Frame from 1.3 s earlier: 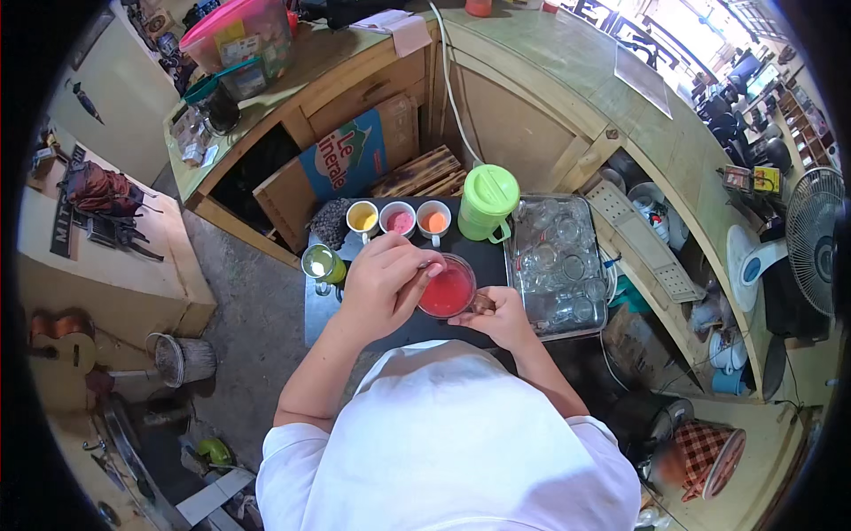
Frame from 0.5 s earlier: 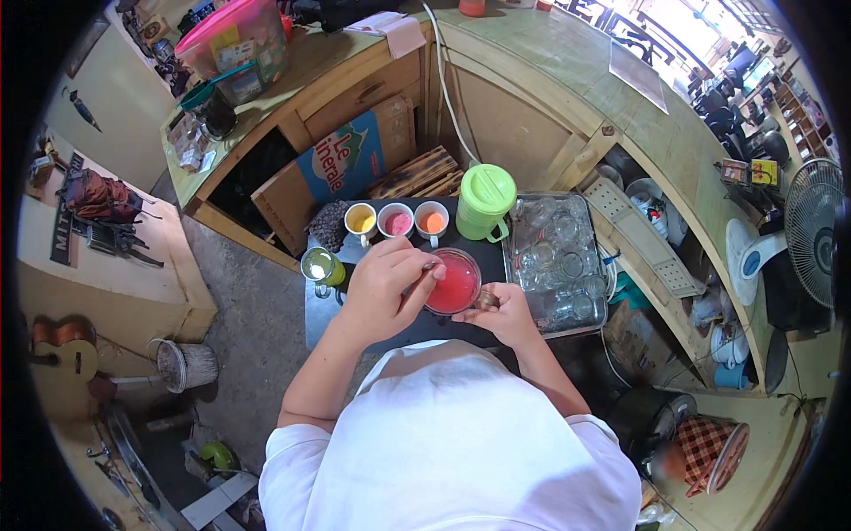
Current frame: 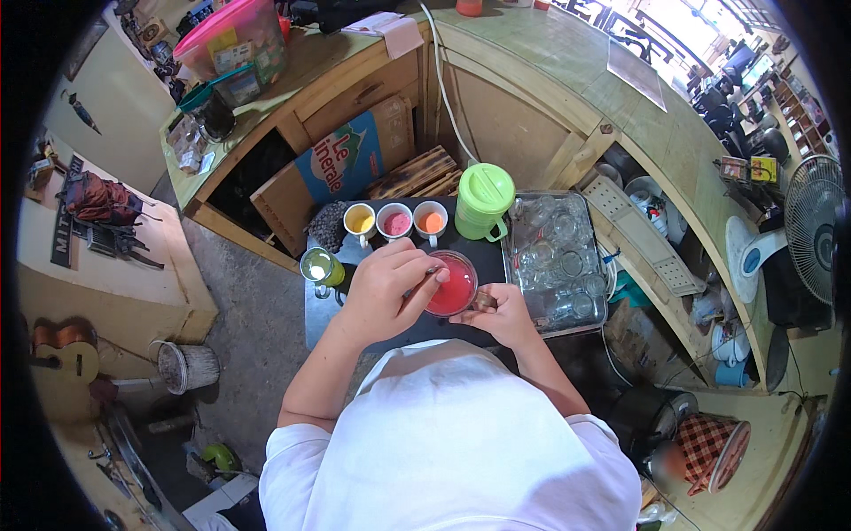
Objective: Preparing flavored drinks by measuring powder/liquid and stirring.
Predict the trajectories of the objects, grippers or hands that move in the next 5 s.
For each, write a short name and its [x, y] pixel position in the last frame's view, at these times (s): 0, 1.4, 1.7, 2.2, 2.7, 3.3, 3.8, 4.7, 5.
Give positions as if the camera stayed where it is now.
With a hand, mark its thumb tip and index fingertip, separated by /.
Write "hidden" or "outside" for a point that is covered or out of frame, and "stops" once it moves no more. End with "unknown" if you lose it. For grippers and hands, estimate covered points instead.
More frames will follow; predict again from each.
left hand: [439, 280]/[438, 270] [427, 277]/[425, 274] [429, 285]/[427, 285] [422, 271]/[421, 269] [427, 266]/[424, 262] [430, 266]/[431, 264] [432, 275]/[431, 270] stops
right hand: [471, 315]/[473, 312] [462, 319]/[491, 318] [461, 318]/[491, 318] [458, 311]/[491, 310] [466, 306]/[453, 290] [459, 309]/[488, 312] [458, 315]/[486, 316] stops

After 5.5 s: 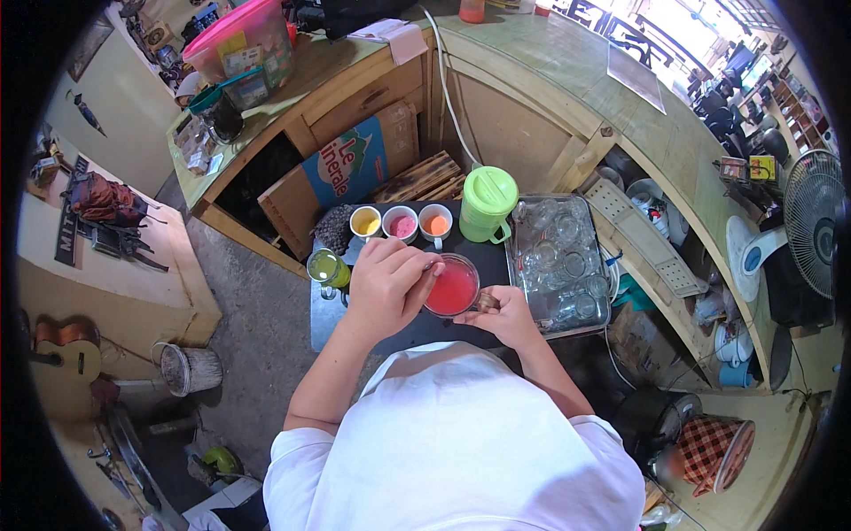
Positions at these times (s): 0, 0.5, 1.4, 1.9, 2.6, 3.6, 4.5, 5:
metal spoon: [432, 267] [429, 269] [429, 261] [425, 248] [424, 258] [433, 277] [429, 266] [436, 262]
left hand: [437, 272]/[434, 266] [433, 273]/[430, 270] [433, 265]/[430, 259] [428, 248]/[425, 249] [426, 260]/[423, 254] [431, 277]/[433, 278] [427, 267]/[427, 267] [435, 263]/[435, 260]

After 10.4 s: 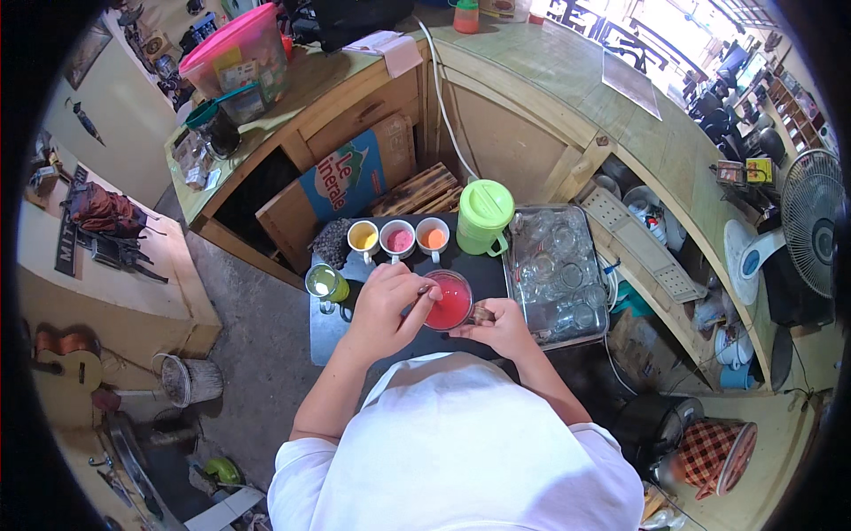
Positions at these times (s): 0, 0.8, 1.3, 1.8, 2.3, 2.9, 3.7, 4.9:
metal spoon: [429, 291] [426, 281] [425, 279] [427, 270] [436, 266] [441, 274] [444, 286] [446, 287]
left hand: [429, 296]/[433, 295] [428, 286]/[427, 284] [427, 283]/[425, 280] [431, 275]/[429, 269] [440, 270]/[439, 265] [444, 277]/[442, 275] [452, 290]/[448, 283] [448, 290]/[450, 290]
right hand: [470, 329]/[486, 327] [459, 326]/[490, 324] [452, 325]/[466, 322] [465, 320]/[480, 320] [461, 319]/[488, 318] [467, 321]/[485, 320] [472, 331]/[484, 329] [481, 328]/[500, 330]

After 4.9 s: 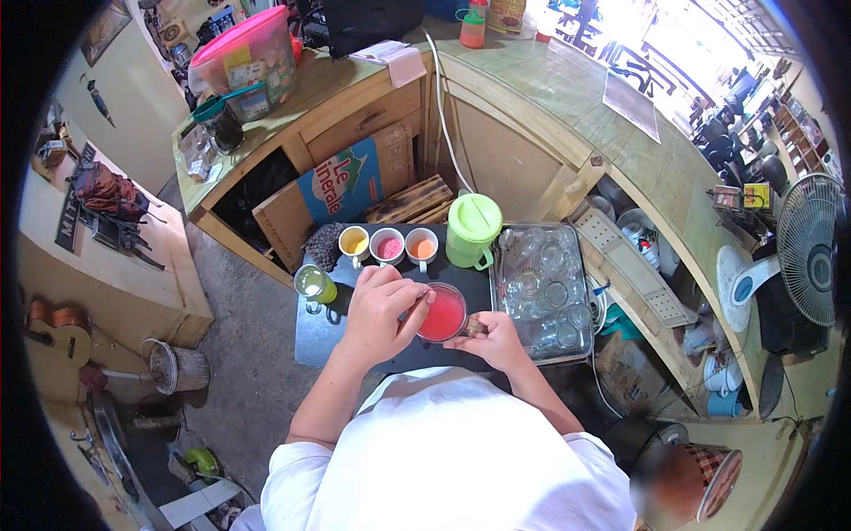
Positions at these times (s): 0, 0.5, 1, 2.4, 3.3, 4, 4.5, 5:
left hand: [425, 299]/[426, 300] [425, 296]/[426, 294] [427, 295]/[427, 295] [436, 295]/[433, 288] [441, 303]/[439, 296] [441, 301]/[438, 293] [440, 302]/[438, 295] [432, 299]/[431, 292]
right hand: [459, 341]/[477, 343] [448, 341]/[480, 342] [459, 341]/[483, 342] [447, 338]/[470, 338] [451, 340]/[459, 335] [453, 341]/[465, 338] [451, 341]/[471, 341] [447, 338]/[460, 336]

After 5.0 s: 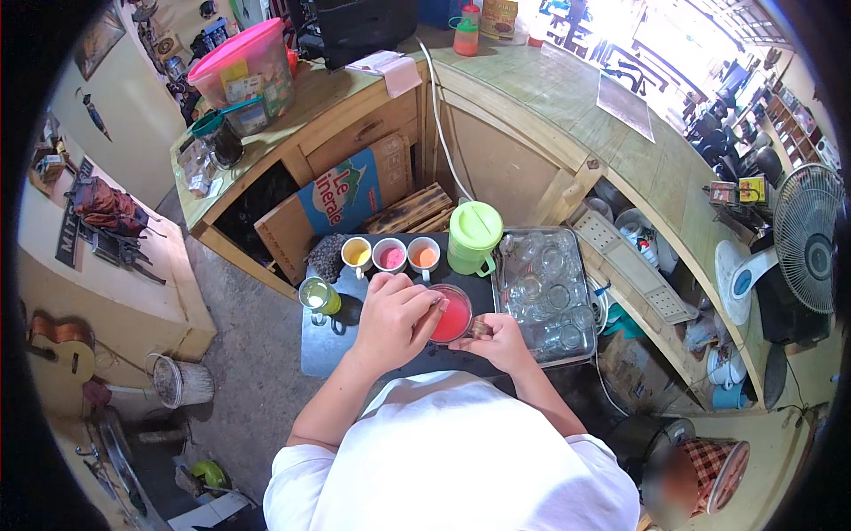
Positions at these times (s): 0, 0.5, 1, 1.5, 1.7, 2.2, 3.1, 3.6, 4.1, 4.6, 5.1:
glass mug of red drink: [445, 312] [436, 308] [428, 313] stops
metal spoon: [437, 303] [426, 302] [417, 299] [418, 302] [415, 299] [413, 300] [414, 301] [410, 300] [415, 304] stops
left hand: [439, 308]/[437, 301] [429, 305]/[427, 298] [420, 302]/[419, 296] [422, 306]/[418, 300] [415, 304]/[414, 298] [415, 304]/[414, 297] [415, 304]/[415, 300] [412, 305]/[410, 299] [418, 309]/[414, 304] stops
right hand: [453, 344]/[466, 342] [445, 341]/[466, 343] [436, 344]/[448, 343] [437, 346]/[456, 346] [438, 346]/[464, 347] [439, 344]/[464, 346] [434, 350]/[452, 349] stops

